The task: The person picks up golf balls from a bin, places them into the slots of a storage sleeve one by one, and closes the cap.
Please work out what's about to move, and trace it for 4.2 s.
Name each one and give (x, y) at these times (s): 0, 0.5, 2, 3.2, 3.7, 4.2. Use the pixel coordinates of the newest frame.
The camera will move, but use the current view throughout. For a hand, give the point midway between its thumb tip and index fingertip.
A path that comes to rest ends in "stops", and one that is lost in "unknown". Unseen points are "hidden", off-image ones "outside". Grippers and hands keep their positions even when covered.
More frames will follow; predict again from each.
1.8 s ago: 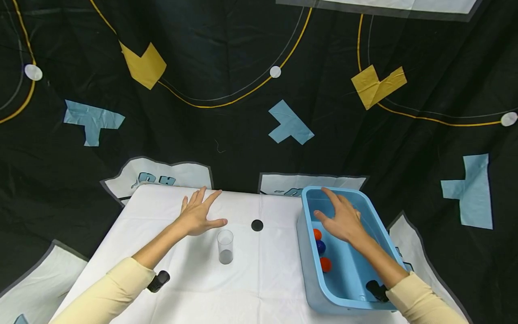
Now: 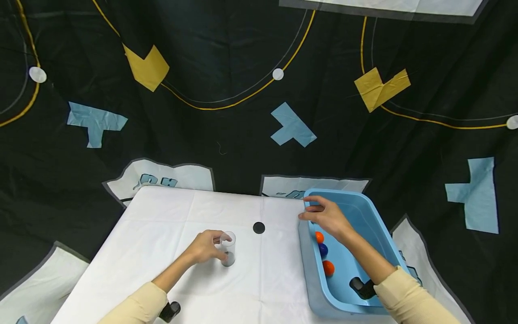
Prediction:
clear plastic golf ball sleeve: (228, 248) (232, 242) (232, 234) stops
left hand: (230, 251) (234, 246) (237, 234) stops
right hand: (303, 207) (308, 206) (334, 228) (329, 257) (327, 263) (328, 264)

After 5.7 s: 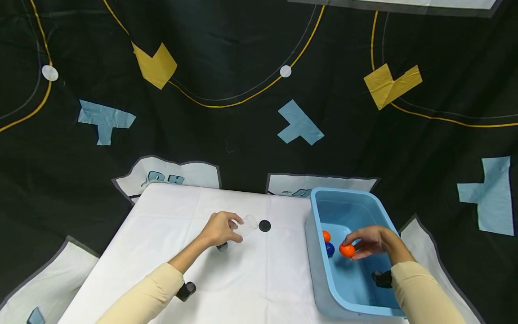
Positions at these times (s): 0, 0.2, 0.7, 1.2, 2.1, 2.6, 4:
clear plastic golf ball sleeve: (236, 233) (236, 234) (236, 233) (238, 233) (249, 233) stops
orange golf ball: (347, 249) (348, 249) (347, 239) (334, 213) (280, 217) (272, 218) (237, 242)
left hand: (243, 233) (243, 233) (243, 233) (246, 233) (257, 232) stops
right hand: (345, 245) (345, 244) (344, 234) (331, 210) (278, 213) (270, 215) (279, 210)

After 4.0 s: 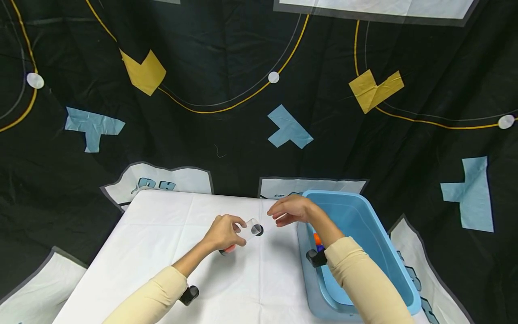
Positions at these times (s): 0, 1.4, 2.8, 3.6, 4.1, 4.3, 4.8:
blue golf ball: (321, 248) (321, 248) (321, 248) (321, 251) (322, 250) (324, 247) (326, 233)
right hand: (270, 213) (324, 224) (324, 245) (322, 249) (324, 246) (326, 243) (327, 229)

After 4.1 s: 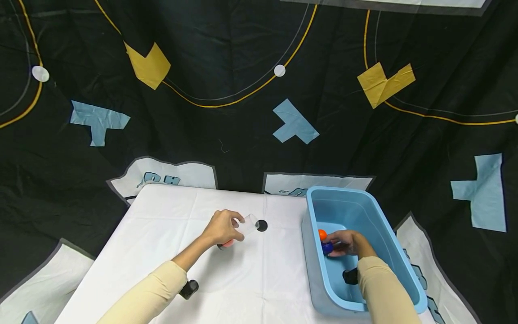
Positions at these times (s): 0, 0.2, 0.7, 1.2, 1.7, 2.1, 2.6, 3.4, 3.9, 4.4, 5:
blue golf ball: (327, 248) (329, 244) (331, 230) (326, 209) (300, 206) (277, 214) (267, 220) (264, 222) (244, 233) (241, 232) (240, 232)
right hand: (328, 243) (330, 240) (332, 226) (325, 205) (299, 202) (276, 210) (266, 216) (262, 219) (269, 213) (311, 194) (330, 214)

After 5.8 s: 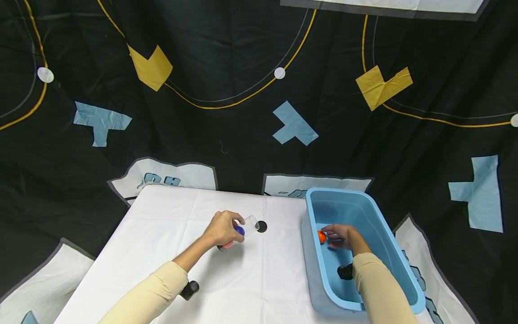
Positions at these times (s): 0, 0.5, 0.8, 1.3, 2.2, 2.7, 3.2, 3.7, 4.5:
orange golf ball: (321, 237) (322, 238) (323, 238) (325, 230) (325, 198) (297, 197) (277, 209) (269, 217) (261, 220)
right hand: (327, 232) (322, 235) (323, 235) (327, 227) (323, 195) (296, 196) (276, 208) (266, 215) (259, 219)

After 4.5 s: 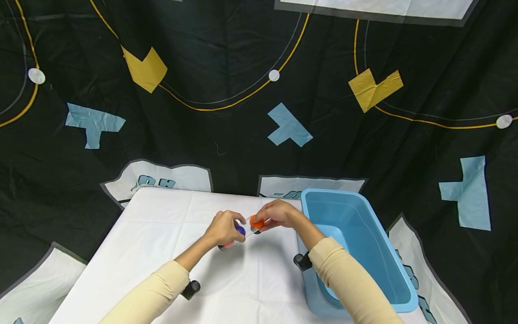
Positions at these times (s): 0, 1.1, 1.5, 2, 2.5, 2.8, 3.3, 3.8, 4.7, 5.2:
clear plastic golf ball sleeve: (239, 233) (226, 234) (221, 235) (221, 235) (221, 235) (221, 234) (223, 236) (225, 235) (231, 237) (234, 237)
orange golf ball: (228, 243) (216, 245) (211, 246) (211, 246) (212, 245) (211, 246) (214, 246) (215, 246) (221, 248) hidden
blue golf ball: (240, 231) (227, 232) (223, 233) (222, 234) (222, 233) (223, 233) (224, 234) (225, 233) (232, 235) (236, 235)
orange golf ball: (257, 221) (237, 227) (232, 227) (231, 227) (232, 227) (231, 227) (234, 227) (235, 227) (242, 231) (246, 231)
left hand: (247, 233) (234, 234) (229, 235) (228, 234) (229, 234) (229, 234) (231, 235) (233, 234) (239, 238) (243, 238)
right hand: (255, 220) (258, 214) (258, 217) (261, 227) (258, 229) (259, 231) (257, 226) (257, 225) (250, 227) (251, 228)

